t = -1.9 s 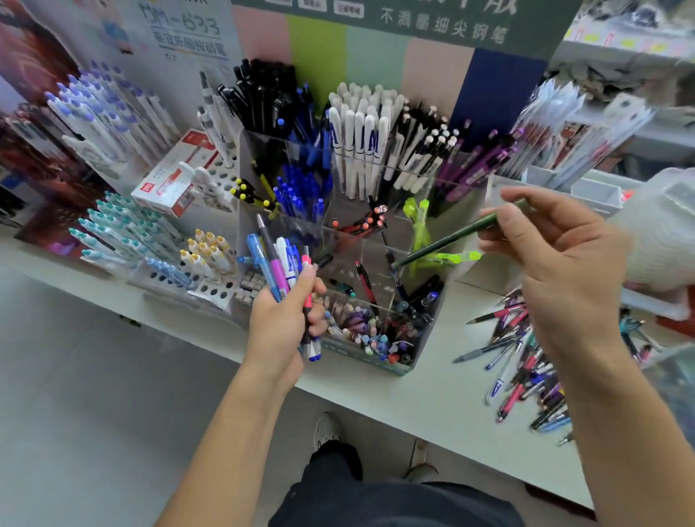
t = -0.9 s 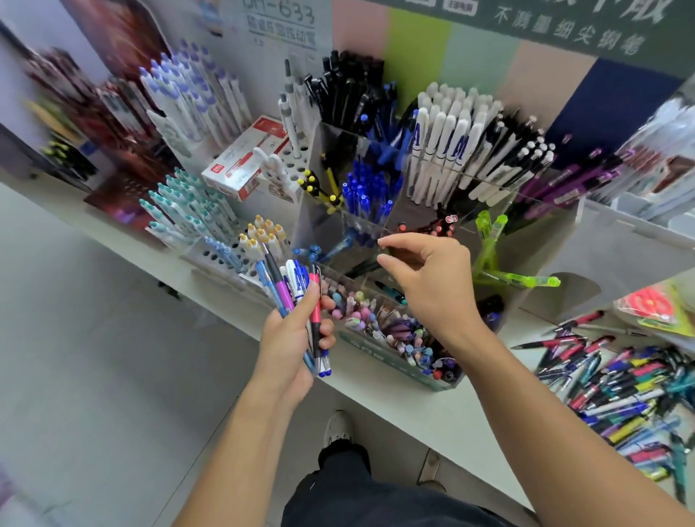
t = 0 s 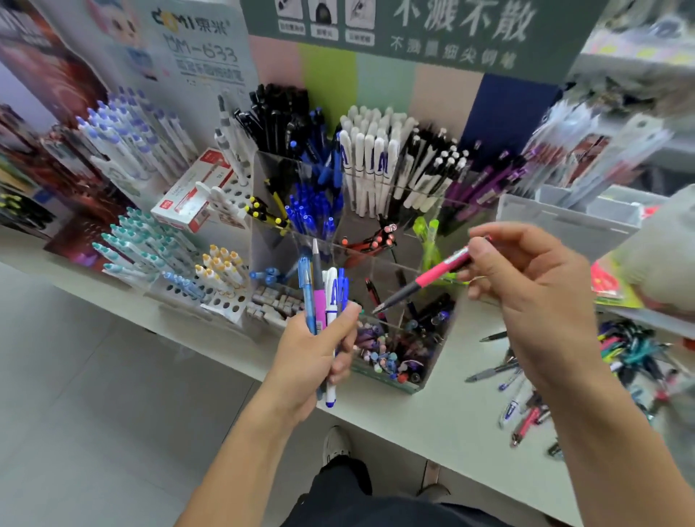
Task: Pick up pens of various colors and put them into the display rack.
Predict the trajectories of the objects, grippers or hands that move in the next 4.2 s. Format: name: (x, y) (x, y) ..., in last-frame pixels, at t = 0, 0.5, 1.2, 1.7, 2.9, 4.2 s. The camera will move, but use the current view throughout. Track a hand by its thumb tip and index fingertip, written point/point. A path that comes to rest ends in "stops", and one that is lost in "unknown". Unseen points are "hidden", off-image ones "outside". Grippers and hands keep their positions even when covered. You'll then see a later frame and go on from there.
bunch of assorted pens: (324, 315) (354, 286) (250, 316) (304, 309) (278, 261) (294, 236)
pink pen with black grip: (429, 277) (505, 213) (380, 273) hidden hidden hidden
white pen with blue clip: (331, 326) (368, 296) (269, 326) (325, 326) (352, 108) (398, 57)
white pen with blue clip: hidden hidden hidden (304, 317) (283, 271) (297, 244)
purple pen with gray grip: (319, 301) (351, 260) (250, 300) (310, 295) (290, 243) (309, 220)
translucent dark blue pen: (342, 299) (307, 299) (259, 298) (322, 292) (302, 242) (319, 223)
light blue pen: (309, 310) (339, 276) (233, 314) (285, 307) (264, 269) (279, 250)
gold pen: hidden hidden (237, 303) (291, 296) (270, 250) (285, 229)
left hand: (359, 305)/(355, 325) (370, 260)/(391, 263) (270, 294)/(272, 314) (334, 302)/(341, 305) (291, 234)/(311, 242) (313, 216)/(315, 237)
right hand: (471, 247)/(470, 239) (576, 193)/(585, 190) (401, 261)/(409, 261) (381, 282)/(374, 279) (368, 70)/(366, 66) outside

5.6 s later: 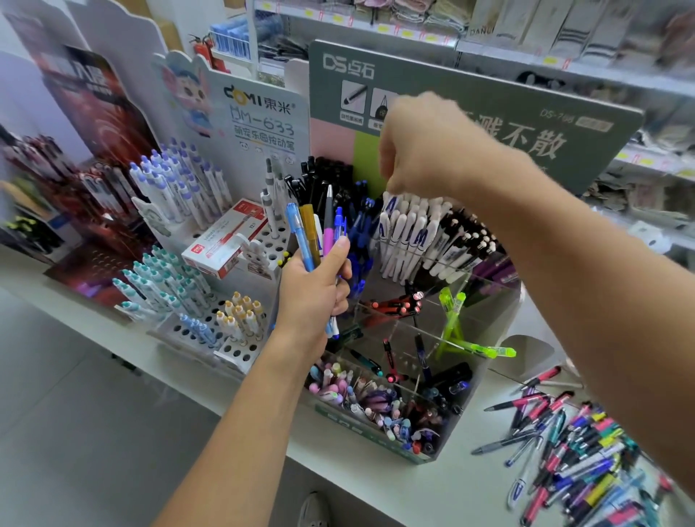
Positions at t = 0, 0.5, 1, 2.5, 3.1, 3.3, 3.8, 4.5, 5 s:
bunch of assorted pens: (319, 252) (327, 249) (323, 240) (334, 230) (383, 277) (401, 268) (352, 229) (344, 214) (370, 252)
white pen with blue clip: (389, 212) (382, 201) (375, 190) (385, 231) hidden hidden hidden hidden hidden
white pen with blue clip: (324, 261) (332, 258) (328, 250) (339, 244) (394, 294) (419, 263) (423, 132) (399, 217) hidden
purple pen with gray grip: (328, 239) (337, 239) (332, 228) (344, 220) (389, 272) (404, 270) (361, 221) (355, 211) (377, 247)
translucent dark blue pen: (339, 239) (347, 237) (341, 226) (354, 221) (422, 281) (432, 266) hidden hidden (387, 245)
light blue pen: (308, 261) (318, 258) (316, 250) (325, 240) (368, 287) (383, 278) (343, 231) (337, 221) (356, 262)
gold pen: (314, 244) (323, 242) (317, 231) (329, 223) (383, 254) (397, 256) (351, 215) (342, 203) (371, 226)
left hand: (347, 239)/(340, 261) (360, 243)/(345, 255) (356, 231)/(349, 237) (368, 228)/(362, 232) (419, 295)/(408, 298) (435, 299)/(412, 295) (380, 232)/(363, 238) (390, 230)/(368, 200) (384, 237)/(398, 253)

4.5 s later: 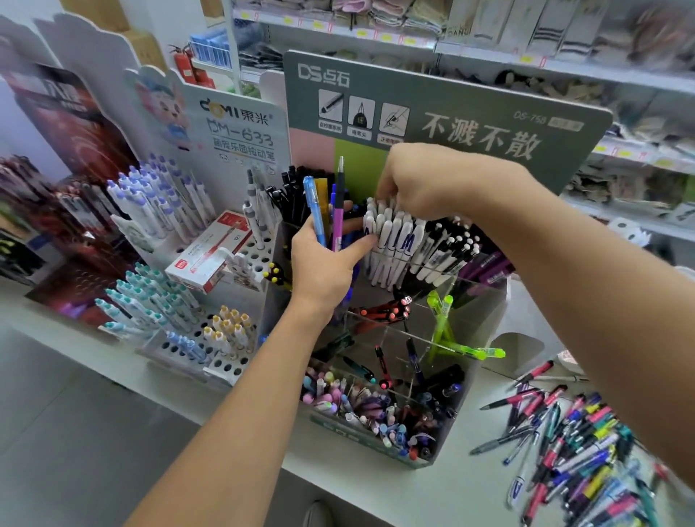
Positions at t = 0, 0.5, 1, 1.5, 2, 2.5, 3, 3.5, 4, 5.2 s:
bunch of assorted pens: (327, 223) (354, 261) (350, 325) (292, 368) (401, 337) (419, 353) (348, 360) (292, 375) (309, 359) hidden
purple pen with gray grip: (338, 219) (361, 255) (428, 340) (468, 321) (559, 265) (490, 270) hidden hidden hidden hidden
translucent dark blue pen: hidden (371, 253) (366, 313) (305, 356) (420, 333) (434, 345) (378, 356) (342, 285) (337, 281) hidden
light blue pen: (320, 230) (340, 272) (348, 337) (285, 381) (389, 344) (407, 361) (340, 374) (286, 384) (303, 371) (337, 300)
gold pen: (325, 212) (352, 235) (345, 309) (291, 360) (400, 324) (413, 342) (351, 350) (298, 367) (317, 346) (289, 374)
left hand: (374, 237)/(350, 208) (366, 246)/(382, 260) (400, 316)/(394, 323) (301, 348)/(310, 357) (427, 316)/(429, 313) (435, 339)/(449, 327) (375, 352)/(371, 358) (299, 352)/(304, 358) (319, 347)/(326, 345) (284, 392)/(287, 399)
right hand: (400, 192)/(392, 202) (393, 170)/(392, 189) (480, 365)/(475, 344) (456, 318)/(455, 322) (547, 248)/(561, 256) (497, 247)/(496, 236) (388, 312)/(393, 328) (341, 267)/(346, 261) (343, 283)/(348, 290) (357, 287)/(355, 285)

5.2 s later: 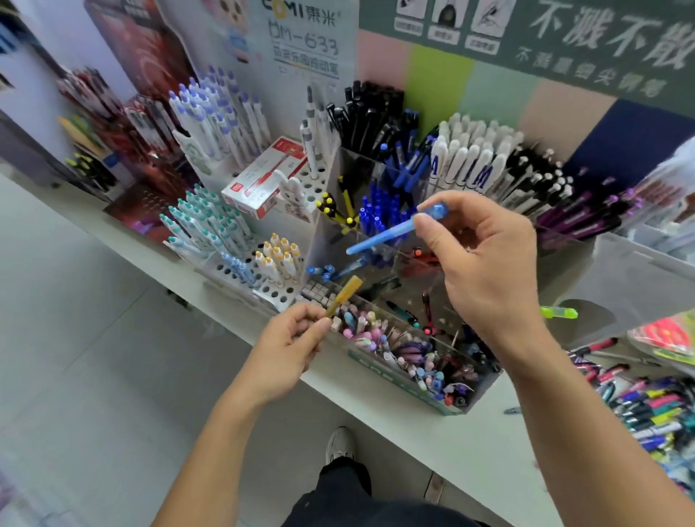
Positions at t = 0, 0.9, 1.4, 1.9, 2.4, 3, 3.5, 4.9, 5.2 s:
light blue pen: (396, 230) (354, 259) (361, 270) hidden hidden hidden hidden hidden hidden
gold pen: (335, 305) (323, 302) (503, 333) (490, 342) (479, 316) hidden hidden hidden hidden
pile of assorted pens: (635, 407) (635, 407) (635, 407) (635, 407) (635, 407) (635, 407) outside (627, 432) (621, 429)
left hand: (328, 320)/(331, 328) (321, 316)/(320, 305) (450, 349)/(448, 325) (450, 350)/(447, 326) (481, 359)/(473, 312) (485, 359)/(487, 311) (638, 426)/(612, 376) (588, 432)/(541, 375) (589, 452)/(539, 378)
right hand: (420, 218)/(418, 216) (360, 263)/(358, 273) (547, 335)/(557, 323) (491, 346)/(502, 345) (500, 335)/(520, 335) (521, 373)/(515, 348) (679, 445)/outside (607, 482)/(647, 507) (625, 479)/(648, 483)

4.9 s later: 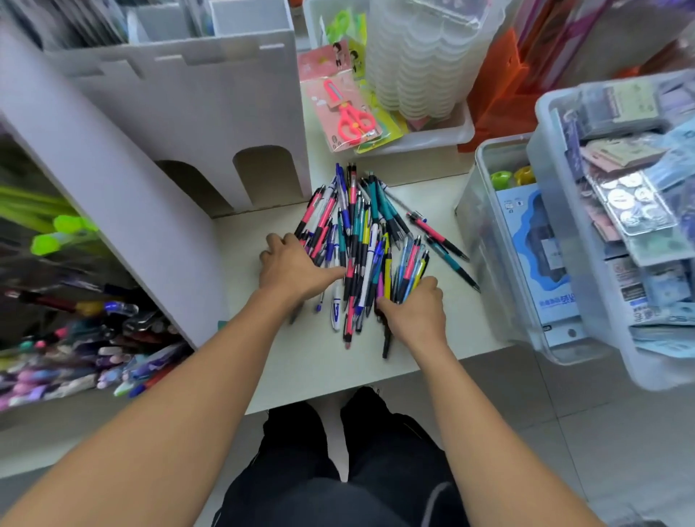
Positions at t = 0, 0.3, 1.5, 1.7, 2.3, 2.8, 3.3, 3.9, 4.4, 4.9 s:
bunch of pink, white and blue pens: (317, 234) (314, 241) (205, 260) (80, 262) outside outside outside outside outside outside
left hand: (347, 268)/(296, 244) (359, 284)/(296, 249) (237, 214)/(217, 218) (108, 186)/(65, 199) (17, 358)/outside (14, 402)/outside outside outside outside outside
right hand: (381, 296)/(417, 287) (391, 282)/(412, 267) (364, 234)/(338, 215) (204, 280)/(238, 207) outside outside outside outside outside outside

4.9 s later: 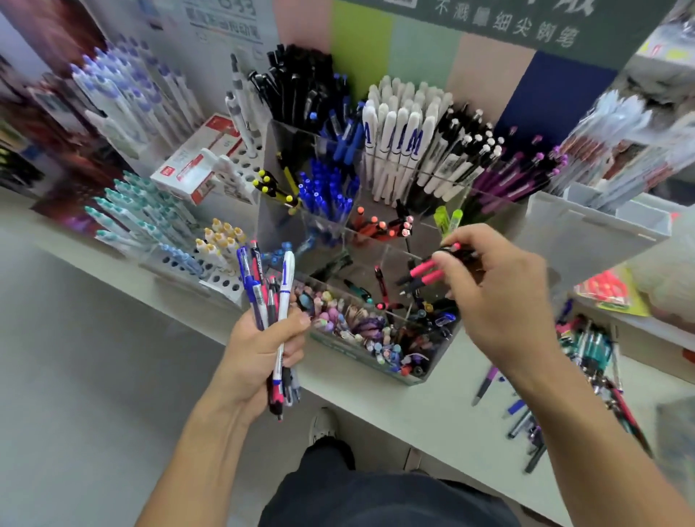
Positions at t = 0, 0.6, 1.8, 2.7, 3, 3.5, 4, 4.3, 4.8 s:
bunch of pink, white and blue pens: (271, 321) (329, 331) (346, 347) (312, 340) (316, 334) (322, 304) (319, 313) (331, 315) (345, 329)
pair of pink pens with black grips: (432, 269) (385, 292) stops
pink pen with black grip: hidden (331, 320) (392, 333) (406, 270) (402, 301) hidden hidden hidden hidden
pink pen with black grip: (275, 364) (311, 375) (343, 388) (316, 369) (325, 360) (348, 314) (430, 281) (398, 302) hidden
white pen with blue clip: (282, 315) (346, 323) (351, 336) (320, 317) (321, 314) (313, 292) (323, 300) (345, 305) (432, 320)
left hand: (317, 320)/(296, 310) (367, 324)/(362, 319) (380, 319)/(381, 321) (319, 295)/(330, 308) (319, 286)/(327, 301) (303, 267)/(328, 278) (326, 281)/(331, 282) (349, 290)/(365, 280) (368, 299)/(371, 318)
right hand: (437, 251)/(437, 249) (405, 266)/(406, 251) (375, 296)/(382, 310) (402, 254)/(403, 257) (395, 284)/(401, 264) (379, 344)/(381, 345) (438, 275)/(442, 285) (402, 276)/(407, 287) (429, 244)/(425, 259)

